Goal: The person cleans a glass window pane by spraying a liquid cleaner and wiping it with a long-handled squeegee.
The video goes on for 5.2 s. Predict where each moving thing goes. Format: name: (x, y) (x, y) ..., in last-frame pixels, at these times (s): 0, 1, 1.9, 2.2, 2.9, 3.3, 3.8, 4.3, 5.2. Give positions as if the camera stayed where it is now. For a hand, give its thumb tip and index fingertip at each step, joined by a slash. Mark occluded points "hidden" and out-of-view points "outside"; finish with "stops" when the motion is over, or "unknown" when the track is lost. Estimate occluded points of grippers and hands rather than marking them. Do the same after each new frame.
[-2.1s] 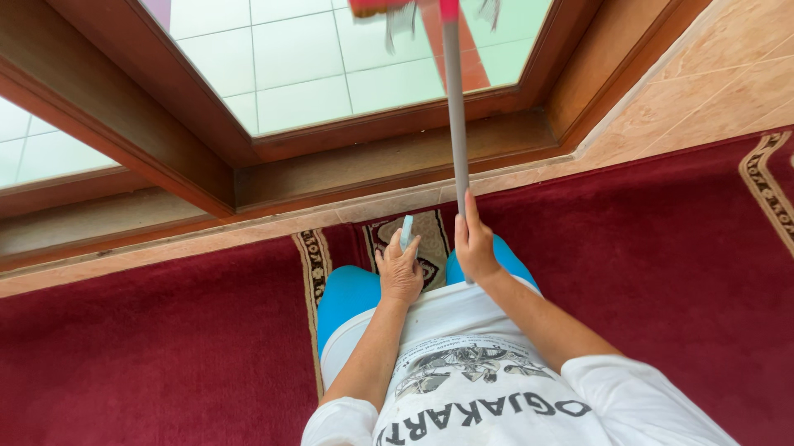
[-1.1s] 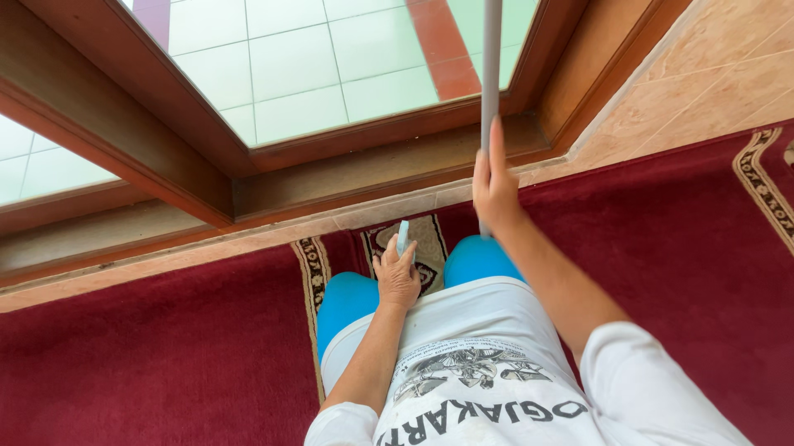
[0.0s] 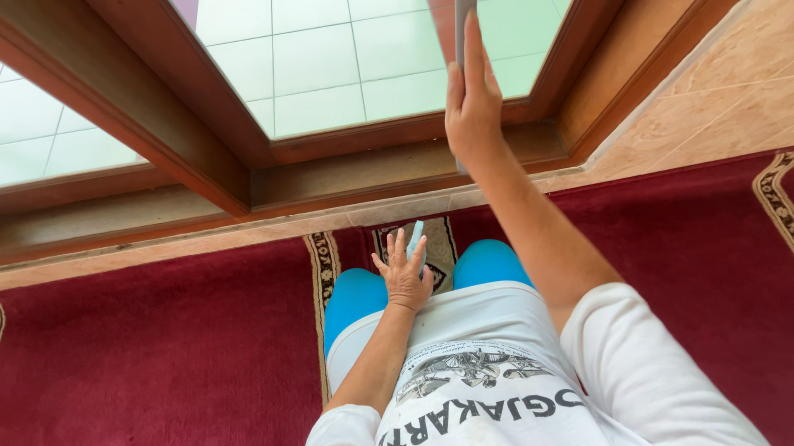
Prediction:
long-handled squeegee with grey pole: (462, 43) (374, 122) (311, 149) (318, 158) (415, 150) (442, 148) (498, 115) (484, 93) (421, 34)
left hand: (424, 270)/(426, 238) (395, 262)/(372, 229) (335, 237)/(312, 216) (348, 260)/(328, 241) (433, 251)/(405, 224) (440, 257)/(438, 228) (419, 268)/(422, 236) (415, 270)/(420, 241) (412, 273)/(419, 249)
right hand: (456, 81)/(480, 35) (379, 194)/(389, 149) (430, 264)/(429, 239) (431, 264)/(427, 239) (441, 254)/(438, 228) (448, 215)/(448, 190) (519, 182)/(517, 157) (493, 182)/(498, 157) (415, 105)/(428, 63)

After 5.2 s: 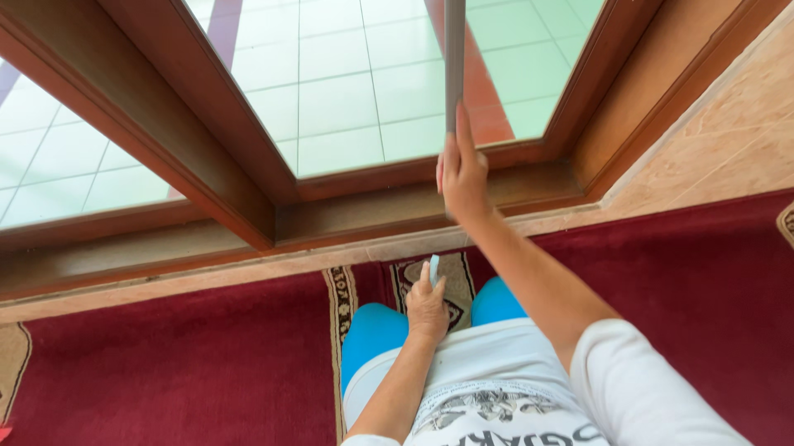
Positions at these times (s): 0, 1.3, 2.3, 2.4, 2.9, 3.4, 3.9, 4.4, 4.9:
long-handled squeegee with grey pole: (454, 81) (443, 172) (447, 152) (448, 125) (456, 164) (464, 100) (459, 164) (465, 116) (457, 136)
right hand: (447, 143)/(460, 106) (448, 263)/(456, 235) (447, 223)/(456, 194) (445, 172)/(453, 139) (454, 249)/(463, 221) (462, 114)/(476, 80) (461, 253)/(470, 225) (461, 145)/(472, 112) (456, 189)/(464, 158)

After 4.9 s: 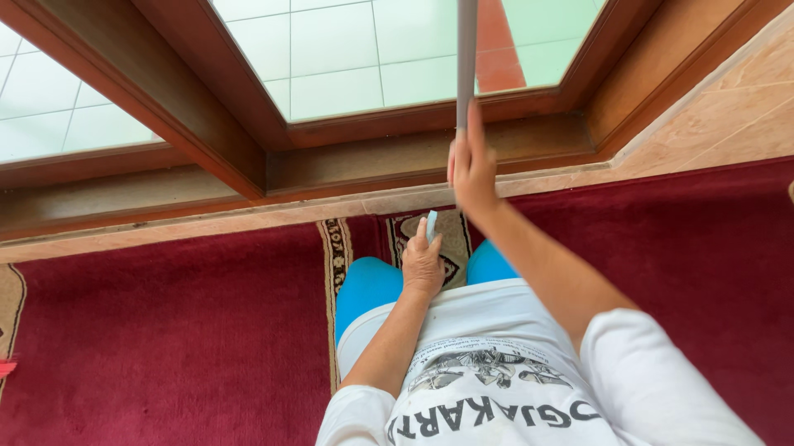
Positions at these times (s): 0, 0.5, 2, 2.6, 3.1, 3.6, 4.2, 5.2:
long-handled squeegee with grey pole: (465, 77) (456, 104) (412, 103) (388, 117) (346, 56) (354, 120) (375, 118) (459, 121)
left hand: (433, 259)/(441, 236) (439, 254)/(438, 221) (425, 212)/(407, 184) (416, 223)/(395, 198) (363, 97)/(328, 63) (393, 208)/(367, 183) (409, 225)/(385, 199) (470, 239)/(454, 209)
right hand: (460, 138)/(471, 103) (454, 188)/(464, 156) (489, 229)/(484, 217) (491, 228)/(485, 217) (491, 228)/(486, 216) (488, 229)/(484, 216) (489, 230)/(485, 217) (478, 218)/(489, 186)

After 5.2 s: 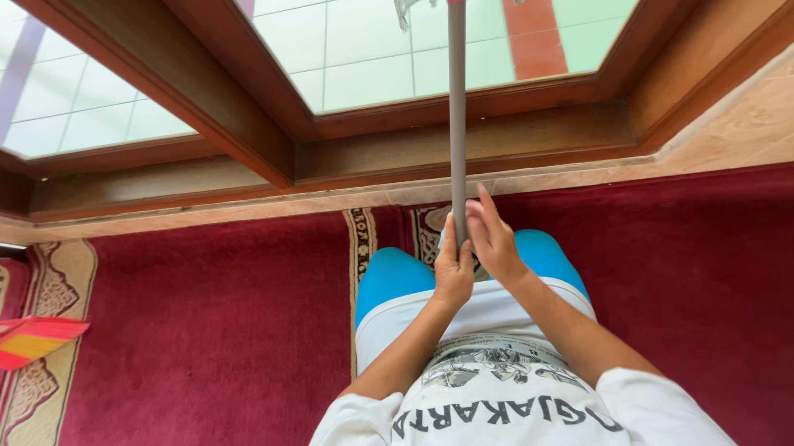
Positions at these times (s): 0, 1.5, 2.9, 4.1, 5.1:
long-handled squeegee with grey pole: (457, 121) (551, 98) (507, 54) (453, 101) (473, 79)
left hand: (467, 243)/(451, 212) (450, 250)/(459, 231) (450, 252)/(456, 238) stops
right hand: (473, 222)/(482, 190) (538, 150)/(556, 117) (506, 21)/outside (443, 152)/(455, 119) (468, 59)/(485, 15)

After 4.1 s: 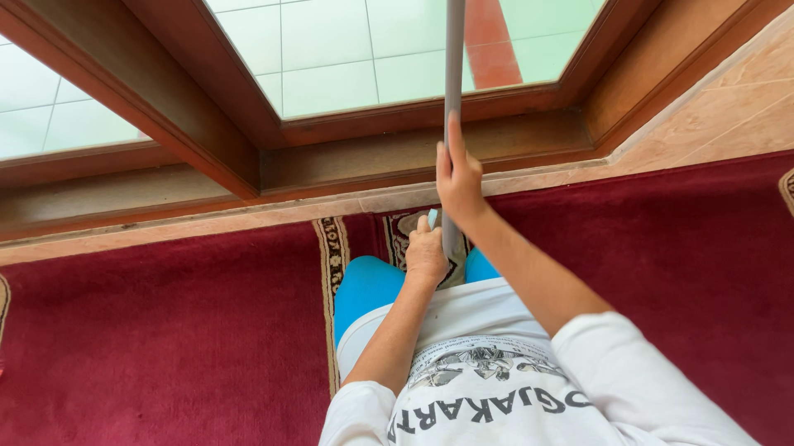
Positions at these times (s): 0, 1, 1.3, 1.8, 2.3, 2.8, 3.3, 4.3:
long-handled squeegee with grey pole: (453, 99) (477, 78) (452, 126) (431, 78) (423, 61) (450, 110) (520, 57) (533, 89)
right hand: (440, 149)/(457, 117) (470, 58)/(495, 16) (446, 177)/(459, 147) (421, 56)/(434, 16) (417, 92)/(423, 54) (448, 172)/(457, 143) (517, 20)/outside (520, 103)/(547, 73)

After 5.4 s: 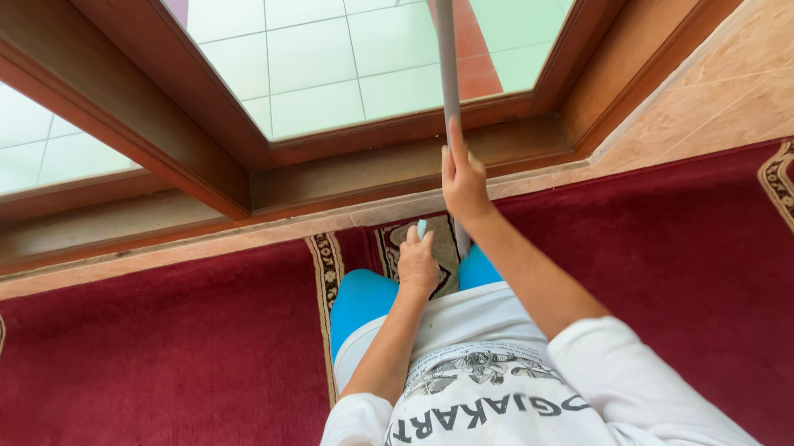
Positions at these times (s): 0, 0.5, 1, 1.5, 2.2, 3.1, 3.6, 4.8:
long-handled squeegee with grey pole: (452, 102) (419, 74) (394, 122) (348, 114) (316, 85) (388, 92) (403, 65) (420, 112)
left hand: (428, 259)/(432, 233) (412, 231)/(404, 205) (413, 228)/(399, 201) (377, 207)/(359, 181) (342, 137)/(315, 106) (413, 172)/(394, 144) (416, 120)/(398, 83) (441, 205)/(425, 178)
right hand: (445, 154)/(456, 123) (412, 128)/(425, 92) (457, 248)/(458, 218) (469, 243)/(464, 223) (469, 241)/(465, 223) (473, 237)/(472, 219) stops

